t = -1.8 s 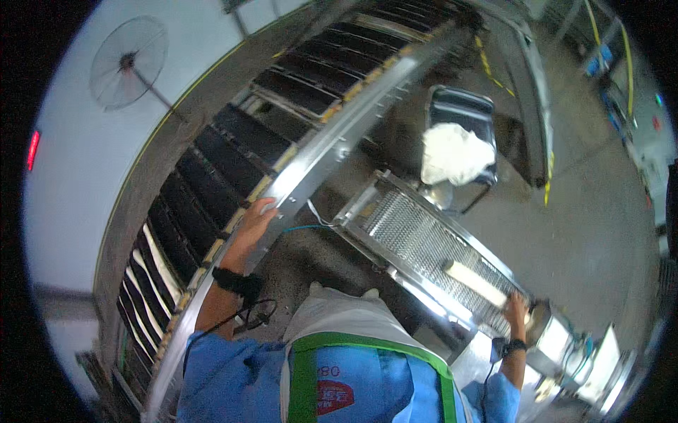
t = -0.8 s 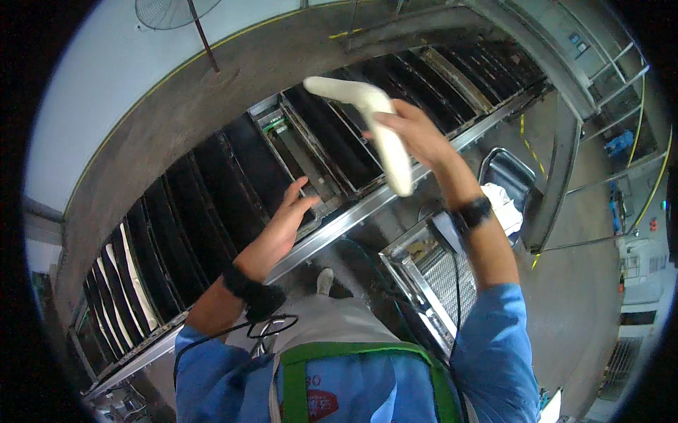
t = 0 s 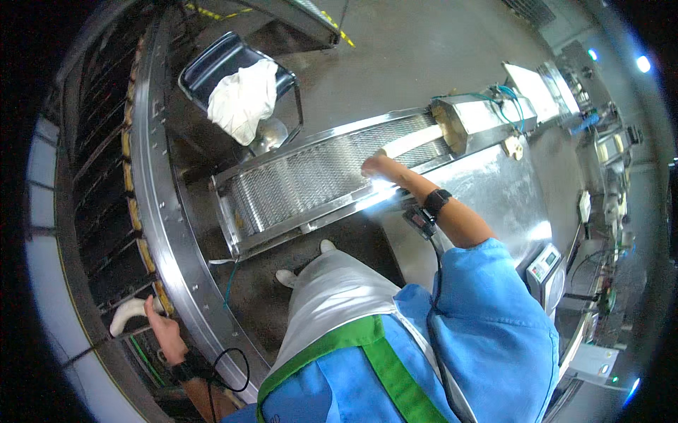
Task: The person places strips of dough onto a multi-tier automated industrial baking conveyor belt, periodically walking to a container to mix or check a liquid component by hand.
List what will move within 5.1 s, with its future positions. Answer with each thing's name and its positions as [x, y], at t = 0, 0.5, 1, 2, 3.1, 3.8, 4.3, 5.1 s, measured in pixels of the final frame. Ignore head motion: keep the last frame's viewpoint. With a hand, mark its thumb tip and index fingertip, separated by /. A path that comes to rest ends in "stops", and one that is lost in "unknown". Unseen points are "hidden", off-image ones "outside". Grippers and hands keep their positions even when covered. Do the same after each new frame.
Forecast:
white dough strip: [413, 141] [389, 178] [198, 167] [104, 303] stops
white dough strip: hidden hidden hidden [414, 169] [408, 159] [60, 246] [92, 278] [92, 278]
black five-slot baking pan: [111, 233] [98, 246] [109, 264] [114, 253] [107, 254] [103, 264] [106, 254] [95, 254]
left hand: [168, 308]/[154, 297] [138, 339]/[129, 331] [139, 324]/[137, 337] [150, 320]/[145, 325] [143, 319]/[143, 323] [148, 334]/[142, 334] [151, 330]/[149, 328] [137, 336]/[136, 331]
right hand: [361, 175]/[360, 171] [424, 169]/[425, 156] [260, 138]/[262, 132] [277, 189]/[278, 188] [432, 156]/[432, 142] [58, 226]/[64, 219] [187, 182]/[189, 178] [437, 175]/[437, 159]

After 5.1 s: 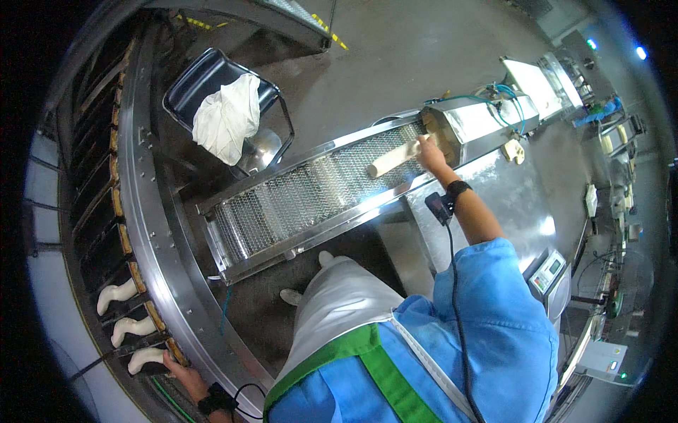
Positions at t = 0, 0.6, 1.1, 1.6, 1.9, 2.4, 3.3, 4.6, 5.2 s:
white dough strip: [397, 157] [381, 135] [103, 193] [114, 283] [114, 283] [130, 315] [99, 316] [131, 340] [134, 340]
white dough strip: hidden hidden hidden hidden hidden hidden [317, 83] [77, 158] [126, 311]
black five-slot baking pan: [111, 288] [133, 302] [135, 307] [136, 313] [137, 313] [129, 346] stops
left hand: [170, 354]/[166, 350] [193, 386]/[190, 375] [205, 367]/[198, 369] [211, 373]/[202, 377] [208, 376]/[201, 376] [116, 312]/[112, 309] [103, 314]/[106, 312] [143, 338]/[141, 334] [149, 326]/[143, 323]
right hand: [419, 155]/[417, 140] [388, 137]/[385, 124] [74, 228]/[77, 217] [114, 239]/[118, 235] [184, 187]/[190, 189] [321, 140]/[324, 145] [279, 111]/[284, 116] [83, 143]/[89, 142] [121, 232]/[126, 237]

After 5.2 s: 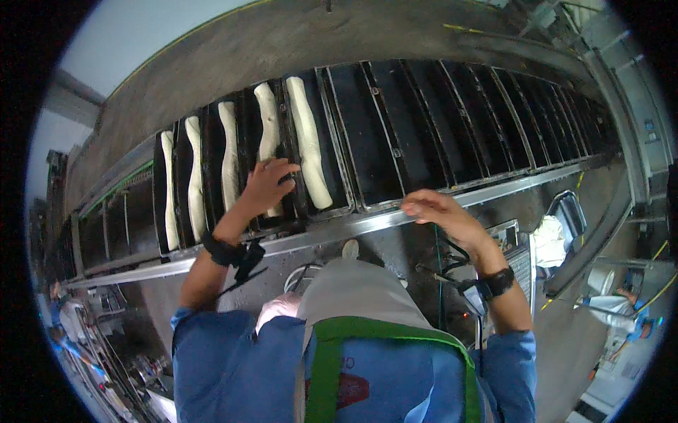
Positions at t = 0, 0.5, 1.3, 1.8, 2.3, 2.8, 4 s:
white dough strip: hidden [547, 335] [521, 338] [520, 315] [598, 262] [606, 147] [544, 152]
black five-slot baking pan: [244, 159] [250, 158] [593, 316] [593, 316] hidden hidden hidden
black five-slot baking pan: hidden hidden hidden [575, 138] [575, 138] [575, 138] [571, 159]
left hand: [287, 183]/[292, 166] [260, 211]/[255, 212] [477, 183]/[478, 178] [489, 181]/[482, 165] [508, 157]/[501, 144] [537, 166]/[532, 153] [541, 185]/[534, 166]
right hand: [418, 211]/[409, 202] [482, 221]/[473, 220] [511, 345]/[521, 343] [518, 341]/[525, 336] [596, 268]/[593, 262] [602, 149]/[598, 144] [541, 337]/[546, 333]

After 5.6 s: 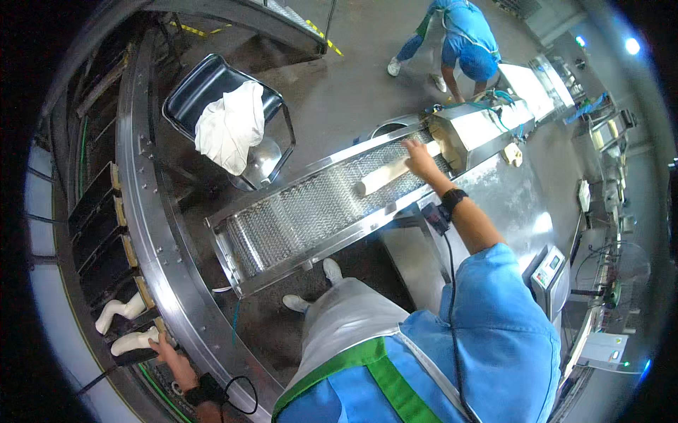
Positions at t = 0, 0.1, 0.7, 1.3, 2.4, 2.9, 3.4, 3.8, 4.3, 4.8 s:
white dough strip: [394, 170] [395, 169] [341, 138] [153, 371] stops
white dough strip: hidden hidden hidden hidden [413, 166] [332, 134] [129, 343] stops
white dough strip: hidden hidden hidden hidden hidden hidden hidden hidden [422, 152] [437, 148]
black five-slot baking pan: [108, 270] [107, 267] [114, 272] [116, 274] [117, 287] [124, 298] [127, 299] [136, 320] [135, 369] [154, 366]
left hand: [163, 332]/[151, 335] [161, 332]/[150, 335] [167, 317]/[153, 331] [181, 324]/[160, 334] [174, 353]/[161, 359] [195, 364]/[174, 372] [208, 372]/[183, 381] [212, 388]/[191, 391] [176, 368]/[148, 365] [209, 385]/[181, 385]
right hand: [400, 160]/[396, 145] [412, 159]/[410, 146] [343, 140]/[341, 127] [72, 252]/[72, 236] [430, 154]/[428, 143] [335, 132]/[329, 120] [64, 246]/[64, 229] [215, 226]/[213, 218] [428, 163]/[423, 149] [439, 158]/[433, 140]

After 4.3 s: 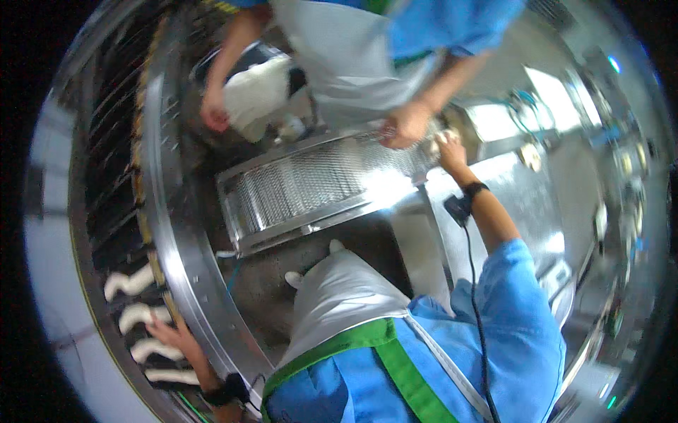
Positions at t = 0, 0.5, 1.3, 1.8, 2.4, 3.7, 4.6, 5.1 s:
white dough strip: [438, 144] [451, 143] [100, 272] [135, 248] [149, 234] [149, 235] [177, 276] hidden
black five-slot baking pan: [140, 315] [155, 318] [158, 323] [163, 308] [163, 308] [163, 308] [163, 308] hidden
left hand: [176, 316]/[152, 311] [203, 334]/[178, 332] [231, 381]/[214, 389] [254, 377]/[238, 387] [251, 339]/[237, 347] [275, 303]/[271, 320] [331, 384]/[332, 396] outside
right hand: [442, 156]/[439, 141] [452, 153]/[448, 134] [126, 253]/[106, 232] [136, 238]/[134, 237] [116, 251]/[111, 247] [167, 220]/[167, 231] [170, 339]/[167, 341] outside

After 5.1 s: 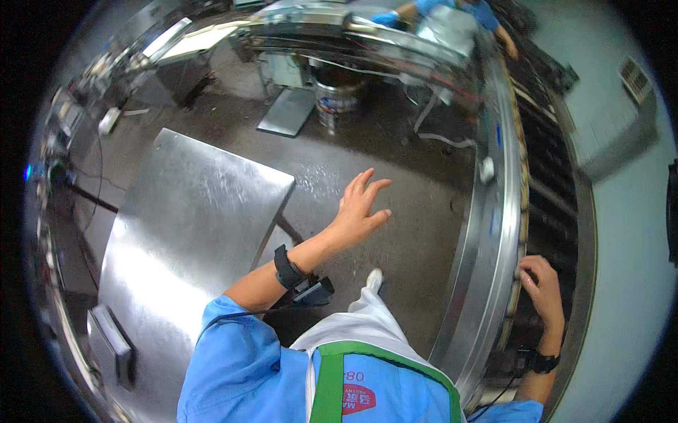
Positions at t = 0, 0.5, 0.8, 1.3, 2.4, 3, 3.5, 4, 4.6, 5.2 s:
left hand: [383, 216]/[384, 185] [266, 137]/[253, 130] [245, 104]/[230, 102] [192, 76]/[180, 78] [106, 100]/[102, 103] [78, 146]/[76, 149] [68, 205]/[69, 210] [69, 263]/[72, 266] [90, 286]/[93, 285] [86, 286]/[90, 286]
right hand: [522, 275]/[523, 265] [398, 108]/[397, 107] [377, 78]/[377, 78] [263, 52]/[262, 53] [138, 79]/[138, 80] [123, 104]/[125, 104] [63, 206]/[65, 208] [64, 283]/[67, 283] [98, 339]/[102, 335] [108, 354]/[109, 353]

